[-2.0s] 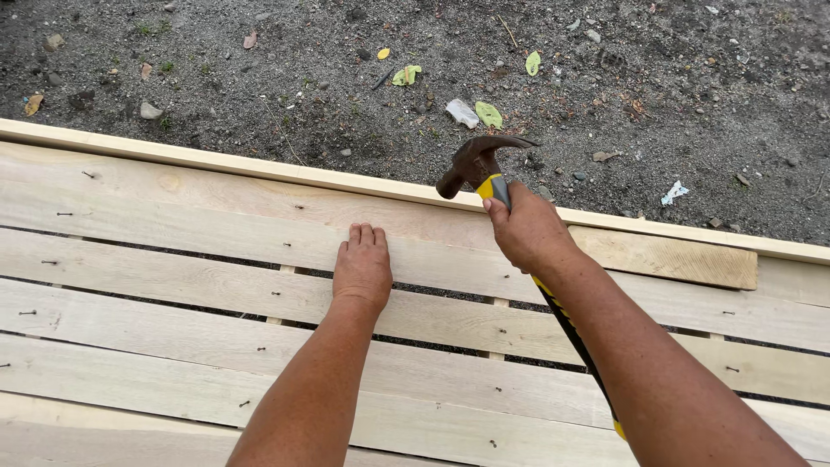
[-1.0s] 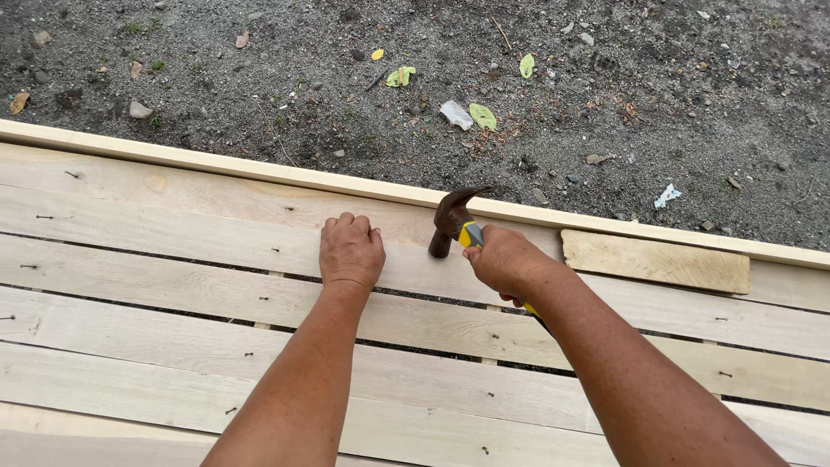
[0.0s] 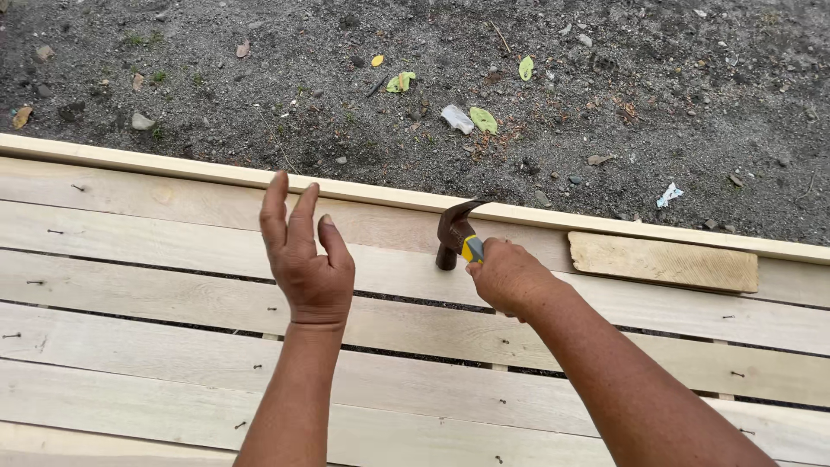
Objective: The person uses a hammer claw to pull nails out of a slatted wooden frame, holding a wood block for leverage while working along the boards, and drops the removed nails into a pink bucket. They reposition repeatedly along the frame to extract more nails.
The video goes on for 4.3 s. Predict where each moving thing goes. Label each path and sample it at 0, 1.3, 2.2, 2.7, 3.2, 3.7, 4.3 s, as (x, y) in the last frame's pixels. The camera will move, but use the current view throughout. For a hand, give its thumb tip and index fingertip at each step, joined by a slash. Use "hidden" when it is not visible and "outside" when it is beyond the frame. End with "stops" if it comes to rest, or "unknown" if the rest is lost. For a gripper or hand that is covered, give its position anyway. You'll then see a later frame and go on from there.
claw hammer with yellow and black handle: (476, 250) (564, 315) (581, 322) (563, 334) (549, 348) (527, 343) (522, 344)
pink bucket of nails: hidden hidden (369, 377) (331, 231) (323, 240) stops
wedge-shaped wood block: (663, 262) (663, 262) (663, 262) (663, 262) (663, 262) (665, 263) (671, 287)
left hand: (322, 221)/(314, 186) outside (325, 309)/(330, 294) (302, 236)/(251, 186) (594, 251)/(605, 237) (626, 283)/(629, 242) (648, 296)/(648, 277)
right hand: (468, 259)/(486, 261) (550, 313)/(569, 322) (557, 317)/(581, 308) (543, 337)/(564, 326) (516, 354)/(534, 338) (514, 351)/(510, 345) (513, 355)/(509, 346)

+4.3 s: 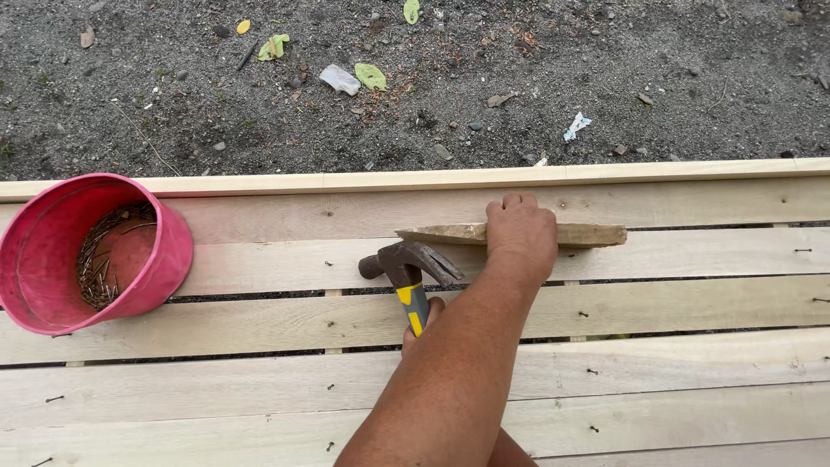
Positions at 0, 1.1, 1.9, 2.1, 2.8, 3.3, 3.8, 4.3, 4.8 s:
claw hammer with yellow and black handle: (416, 311) (464, 299) (522, 285) (536, 286) (525, 283) (519, 207) (434, 143) (435, 168) (474, 304)
wedge-shaped wood block: (511, 235) (206, 125) (282, 135) (348, 157) (335, 153) (351, 162) (378, 182) stops
left hand: (541, 240)/(541, 220) (286, 147)/(280, 109) (367, 146)/(360, 117) (415, 165)/(408, 137) (395, 146)/(380, 114) (407, 156)/(393, 128) (424, 168)/(413, 139) (418, 178)/(412, 150) (421, 190)/(417, 159)
right hand: (403, 326)/(408, 315) (451, 310)/(471, 289) (500, 299)/(530, 284) (513, 300)/(540, 286) (508, 300)/(530, 287) (489, 210)/(519, 219) (413, 171)/(468, 164) (400, 190)/(455, 189) (442, 306)/(464, 303)

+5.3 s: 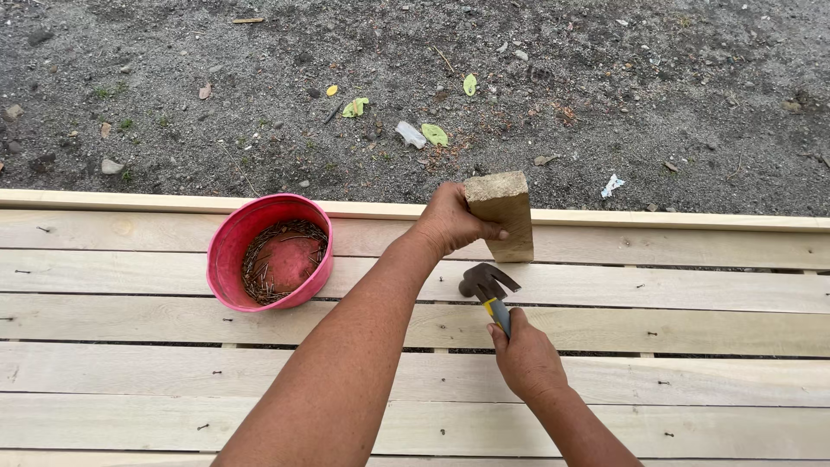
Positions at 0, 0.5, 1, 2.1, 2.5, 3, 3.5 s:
claw hammer with yellow and black handle: (501, 318) (513, 339) (560, 326) (494, 312) (497, 317) (487, 313) (490, 301)
right hand: (492, 325)/(510, 331) (507, 363)/(520, 351) (542, 333)/(549, 336) (491, 328)/(510, 339) (490, 326)/(510, 332) (483, 325)/(505, 333) (486, 320)/(510, 328)

